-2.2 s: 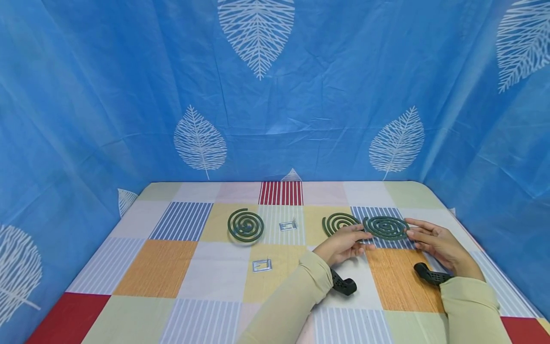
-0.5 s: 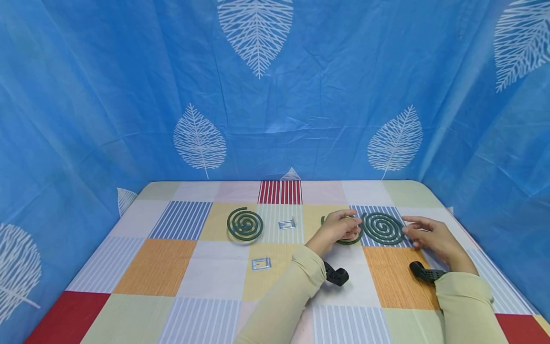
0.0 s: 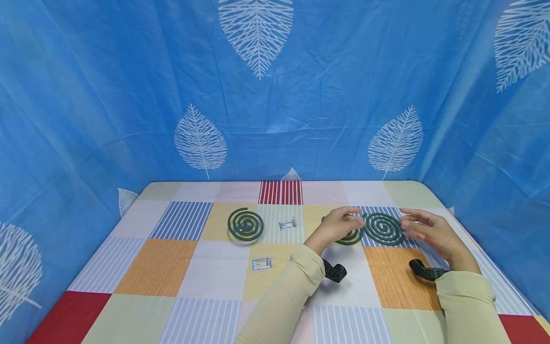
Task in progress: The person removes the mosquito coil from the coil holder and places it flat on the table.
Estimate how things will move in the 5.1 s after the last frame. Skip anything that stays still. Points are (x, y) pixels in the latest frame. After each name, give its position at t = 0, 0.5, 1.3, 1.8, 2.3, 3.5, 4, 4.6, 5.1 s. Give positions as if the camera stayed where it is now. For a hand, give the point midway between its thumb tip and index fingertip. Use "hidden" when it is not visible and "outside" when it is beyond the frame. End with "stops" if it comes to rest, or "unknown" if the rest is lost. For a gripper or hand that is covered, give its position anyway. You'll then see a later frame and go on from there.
left hand: (367, 218) (373, 218) (366, 212) (348, 208) (314, 212) (252, 212) (240, 212) (234, 213) (232, 218)
right hand: (405, 218) (400, 214) (387, 210) (379, 207) (363, 208) (331, 222) (318, 228) (300, 230) (290, 231)

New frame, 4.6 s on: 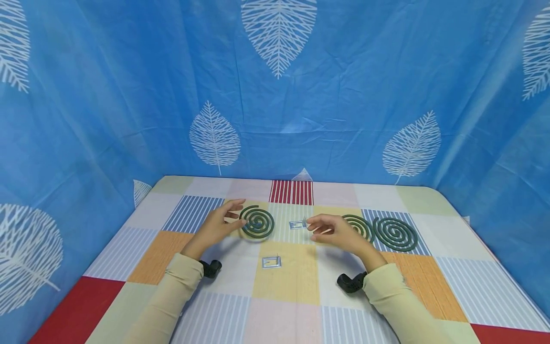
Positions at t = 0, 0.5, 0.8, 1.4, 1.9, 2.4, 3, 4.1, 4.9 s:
green spiral mosquito coil: (257, 223) (257, 223) (257, 223) (257, 223) (257, 223) (257, 222) (256, 220) (260, 213) (272, 218)
left hand: (246, 211) (243, 215) (244, 219) (243, 222) (244, 223) (244, 224) (244, 223) (247, 210) (259, 213)
right hand: (311, 231) (302, 232) (295, 232) (284, 231) (278, 228) (276, 223) (272, 221) (278, 214) (290, 218)

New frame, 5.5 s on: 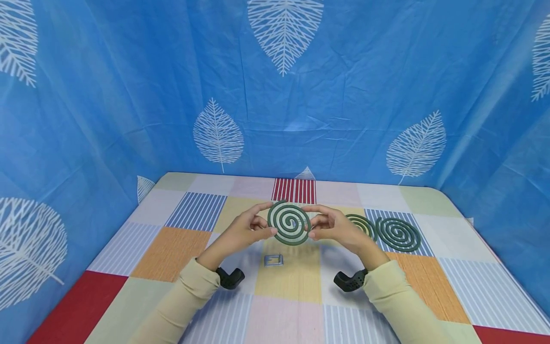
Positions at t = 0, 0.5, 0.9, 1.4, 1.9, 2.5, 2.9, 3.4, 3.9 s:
green spiral mosquito coil: (289, 224) (299, 227) (307, 231) (318, 235) (331, 239) (342, 246) (348, 251) (356, 256) (358, 260)
left hand: (276, 218) (286, 223) (293, 226) (304, 232) (315, 237) (327, 246) (333, 251) (341, 256) (344, 261)
right hand: (307, 223) (317, 228) (324, 230) (335, 232) (348, 236) (360, 242) (366, 246) (373, 250) (374, 253)

